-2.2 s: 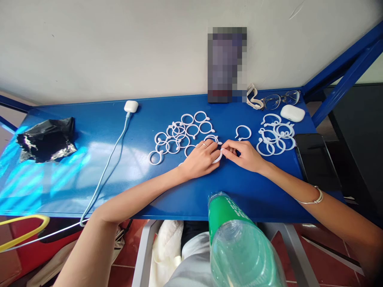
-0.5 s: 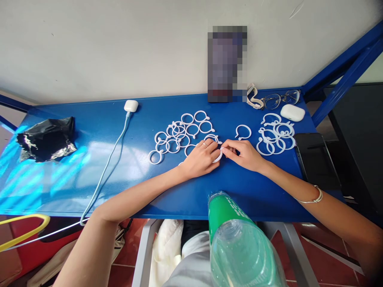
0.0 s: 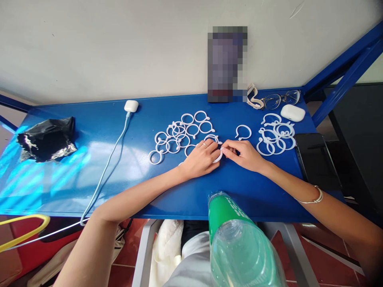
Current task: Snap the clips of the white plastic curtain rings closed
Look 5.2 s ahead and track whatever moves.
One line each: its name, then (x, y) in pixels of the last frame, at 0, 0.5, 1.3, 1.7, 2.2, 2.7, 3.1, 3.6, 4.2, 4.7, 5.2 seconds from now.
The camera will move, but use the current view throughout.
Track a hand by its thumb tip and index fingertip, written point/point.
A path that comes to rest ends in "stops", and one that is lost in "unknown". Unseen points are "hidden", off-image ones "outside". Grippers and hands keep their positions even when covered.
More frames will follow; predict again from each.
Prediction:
white plastic curtain ring: (215, 154) (215, 154) (215, 154) (216, 151) (217, 146) (218, 145) (218, 145) (218, 145) (217, 146) stops
left hand: (219, 157)/(216, 157) (219, 157)/(216, 157) (221, 157)/(218, 155) (225, 158)/(219, 155) (222, 151)/(218, 150) (223, 152)/(221, 146) (224, 153)/(219, 149) (220, 150)/(219, 149) (218, 146)/(217, 150) (217, 144)/(218, 146) (224, 153)/(221, 139)
right hand: (222, 150)/(225, 155) (222, 150)/(225, 155) (222, 147)/(224, 153) (223, 145)/(224, 151) (224, 142)/(222, 142) (225, 141)/(225, 143) (225, 144)/(226, 145) (225, 142)/(224, 141) (222, 147)/(220, 144) (223, 145)/(222, 144) (224, 145)/(224, 145)

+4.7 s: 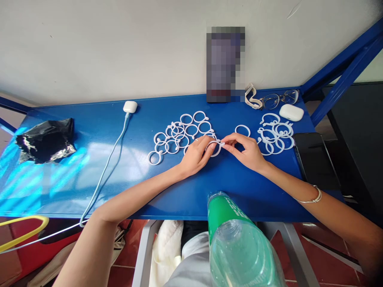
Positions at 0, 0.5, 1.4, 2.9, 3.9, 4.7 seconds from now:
left hand: (215, 144)/(217, 146) (223, 153)/(220, 139) (222, 153)/(221, 141) (221, 153)/(222, 143) (220, 152)/(222, 147) (214, 145)/(219, 146)

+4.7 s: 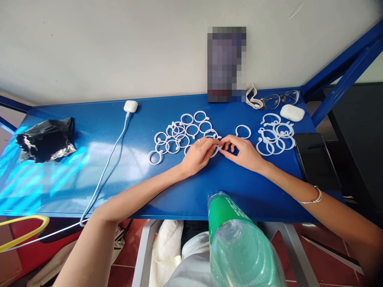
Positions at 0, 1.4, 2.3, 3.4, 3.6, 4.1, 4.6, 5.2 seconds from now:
white plastic curtain ring: (212, 150) (218, 138) (219, 143) stops
left hand: (215, 145)/(220, 146) (219, 147)/(216, 146) (222, 151)/(217, 150) stops
right hand: (221, 149)/(220, 148) (227, 140)/(227, 139) (226, 140)/(225, 139) (225, 142)/(222, 140) stops

